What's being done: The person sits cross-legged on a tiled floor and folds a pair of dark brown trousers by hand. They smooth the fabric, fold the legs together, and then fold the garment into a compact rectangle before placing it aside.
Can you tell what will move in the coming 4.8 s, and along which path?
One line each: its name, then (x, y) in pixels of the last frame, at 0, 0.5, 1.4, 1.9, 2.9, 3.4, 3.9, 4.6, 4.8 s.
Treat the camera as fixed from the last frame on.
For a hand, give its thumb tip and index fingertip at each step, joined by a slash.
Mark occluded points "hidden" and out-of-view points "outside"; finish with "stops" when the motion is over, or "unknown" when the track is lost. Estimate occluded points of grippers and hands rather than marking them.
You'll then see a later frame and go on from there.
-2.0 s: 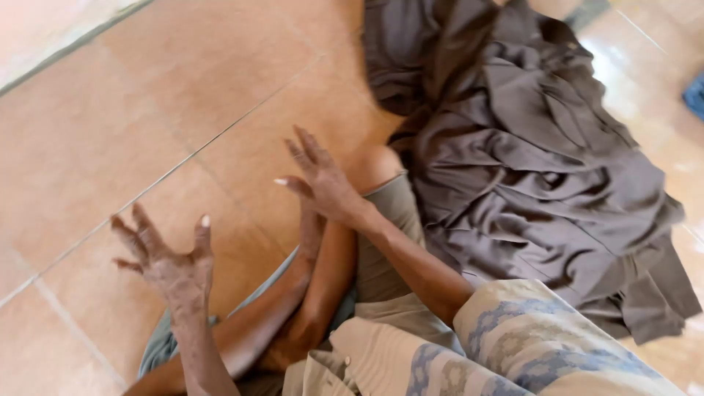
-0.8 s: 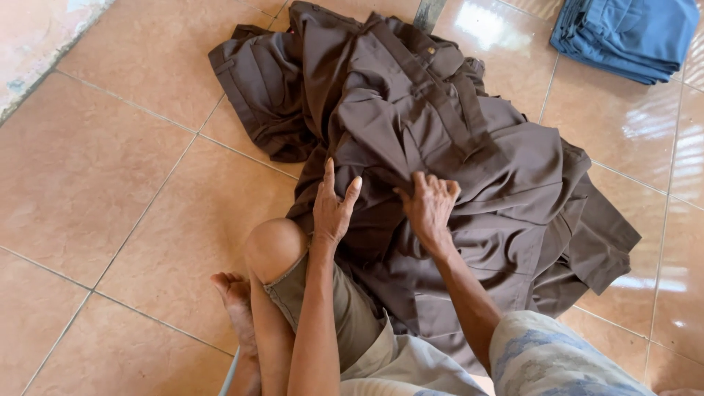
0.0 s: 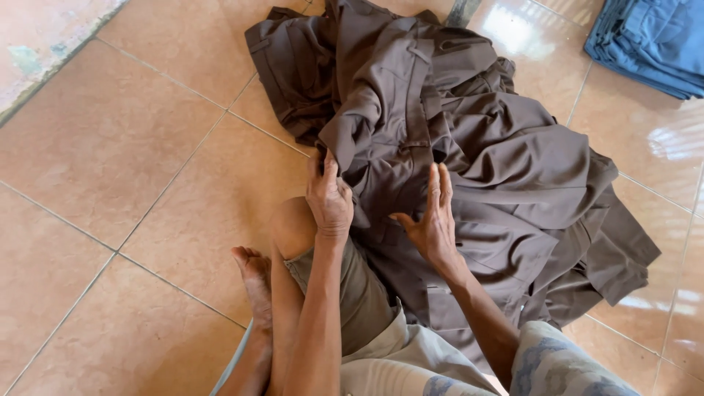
dark brown trousers: (407, 143) (310, 149) (81, 369) (115, 328) (74, 374) (95, 380) outside outside outside
left hand: (333, 169)/(336, 148) (217, 179)/(205, 152) outside (211, 357)/(129, 376) (220, 334)/(184, 332) outside outside (166, 348)/(167, 351) (219, 327)/(213, 334)
right hand: (394, 215)/(434, 162) (322, 157)/(317, 126) (224, 284)/(185, 231) (202, 255)/(170, 243) (140, 284)/(126, 262) (216, 351)/(229, 329) (193, 288)/(187, 285) (157, 309)/(160, 319) (180, 293)/(194, 302)

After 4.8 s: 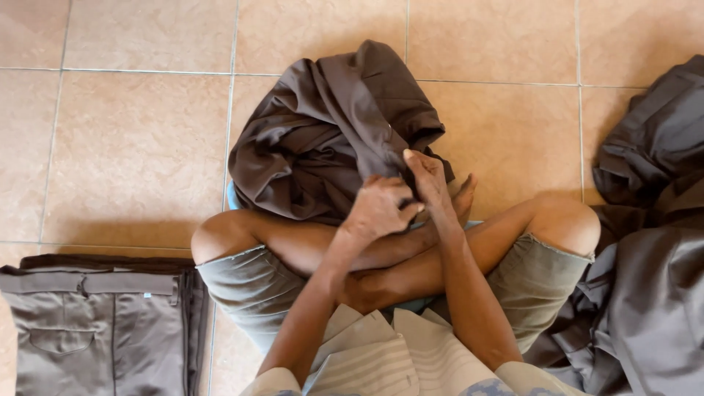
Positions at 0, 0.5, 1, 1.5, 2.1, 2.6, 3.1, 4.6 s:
dark brown trousers: (336, 132) (362, 140) (343, 133) (351, 130) (344, 147) (358, 144) (363, 142) (310, 133)
left hand: (420, 206)/(408, 204) (355, 178)/(337, 167) (438, 168)/(426, 92) (406, 146)/(407, 127) (246, 143)/(255, 152) (328, 70)/(325, 67) (350, 81)/(343, 73) (221, 101)/(214, 109)
right hand: (408, 153)/(403, 167) (499, 132)/(494, 128) (444, 149)/(451, 125) (416, 168)/(413, 133) (406, 184)/(397, 155) (458, 162)/(460, 149) (437, 172)/(444, 170) (320, 221)/(338, 171)

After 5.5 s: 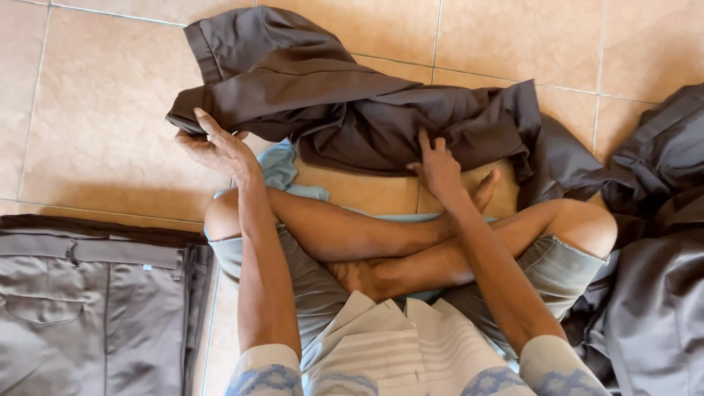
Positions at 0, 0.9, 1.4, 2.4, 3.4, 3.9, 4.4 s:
dark brown trousers: (357, 110) (372, 125) (375, 122) (378, 118) (375, 127) (374, 125) (372, 119)
left hand: (197, 112)/(185, 122) (186, 130)/(181, 137) (188, 132)/(183, 142) (190, 133)/(192, 143) (195, 135)/(191, 143) stops
right hand: (411, 166)/(422, 130) (478, 125)/(475, 110) (521, 156)/(523, 153) (452, 176)/(454, 176) (446, 166)/(444, 166) (461, 185)/(449, 180) (481, 163)/(470, 156)

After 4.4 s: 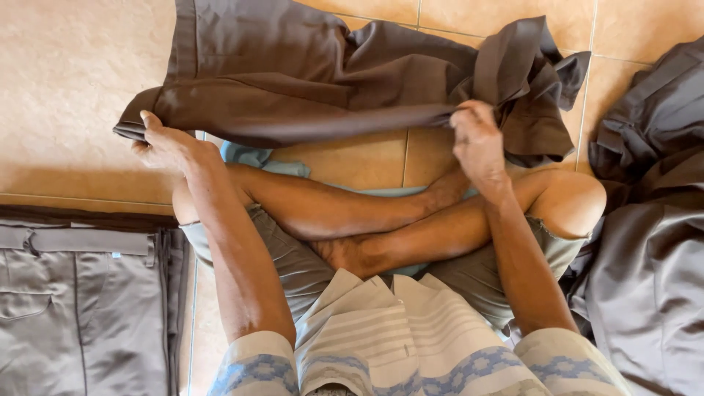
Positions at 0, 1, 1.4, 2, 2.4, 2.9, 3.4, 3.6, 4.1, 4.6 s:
dark brown trousers: (347, 88) (350, 88) (352, 80) (383, 83) (364, 57) (287, 65) outside (349, 49) (347, 79) (311, 68)
left hand: (147, 114)/(149, 123) (147, 113)/(148, 124) (149, 113)/(149, 124) (399, 109)/(359, 47) (358, 61)/(367, 51) (186, 28)/(188, 14) outside (276, 114)/(280, 105) (328, 146)/(323, 114) (298, 137)/(290, 102)
right hand: (464, 133)/(453, 126) (427, 163)/(439, 153) (479, 109)/(473, 109) (451, 93)/(447, 91) (408, 82)/(408, 76) (407, 130)/(413, 90) (593, 44)/(595, 15) (501, 113)/(499, 102) (437, 135)/(441, 120) (471, 117)/(481, 114)

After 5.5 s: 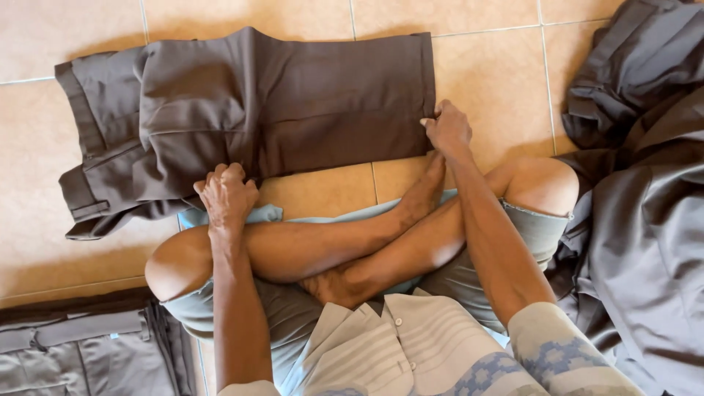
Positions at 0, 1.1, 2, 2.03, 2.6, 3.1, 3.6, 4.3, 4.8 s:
dark brown trousers: (259, 116) (264, 116) (260, 114) (259, 116) (235, 124) (281, 110) (294, 114) (288, 104) (287, 104)
left hand: (249, 187)/(241, 182) (273, 180)/(244, 144) (297, 183)/(281, 143) (300, 181)/(285, 141) (313, 187)/(307, 150) (324, 186)/(309, 150) (282, 159)/(273, 154) (268, 159)/(251, 135) (164, 162)/(165, 188)
right hand: (427, 120)/(441, 113) (450, 108)/(460, 110) (456, 103)/(462, 100) (457, 99)/(462, 95) (383, 108)/(400, 108) (487, 81)/(503, 79) (451, 103)/(461, 95) (451, 108)/(461, 94) (449, 111)/(461, 94)

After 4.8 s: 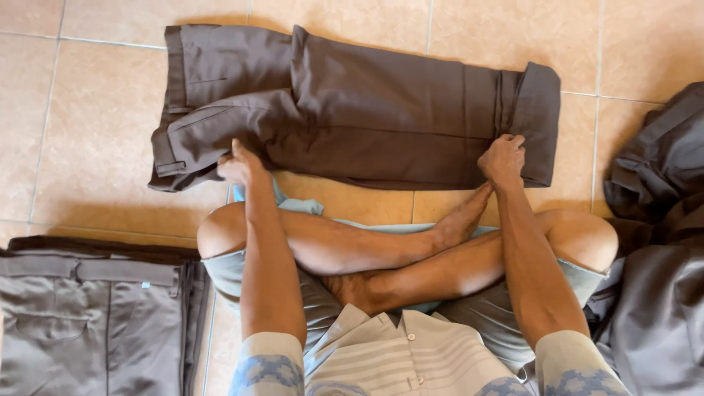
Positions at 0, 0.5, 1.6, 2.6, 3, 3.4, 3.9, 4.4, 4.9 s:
dark brown trousers: (352, 113) (351, 116) (320, 117) (319, 119) (345, 118) (351, 119) (323, 113) (321, 114) (315, 112)
left hand: (231, 139)/(223, 163) (249, 141)/(228, 140) (356, 159)/(336, 150) (367, 163)/(366, 159) (368, 183)/(367, 173) (374, 185)/(375, 184) (382, 204)/(395, 176) (352, 142)/(338, 132) (330, 137)/(322, 138)
right hand: (497, 153)/(512, 140) (512, 137)/(508, 133) (435, 149)/(453, 134) (394, 171)/(390, 154) (538, 130)/(544, 129) (543, 133)/(551, 140) (429, 131)/(426, 117) (480, 133)/(486, 139) (475, 127)/(477, 139)

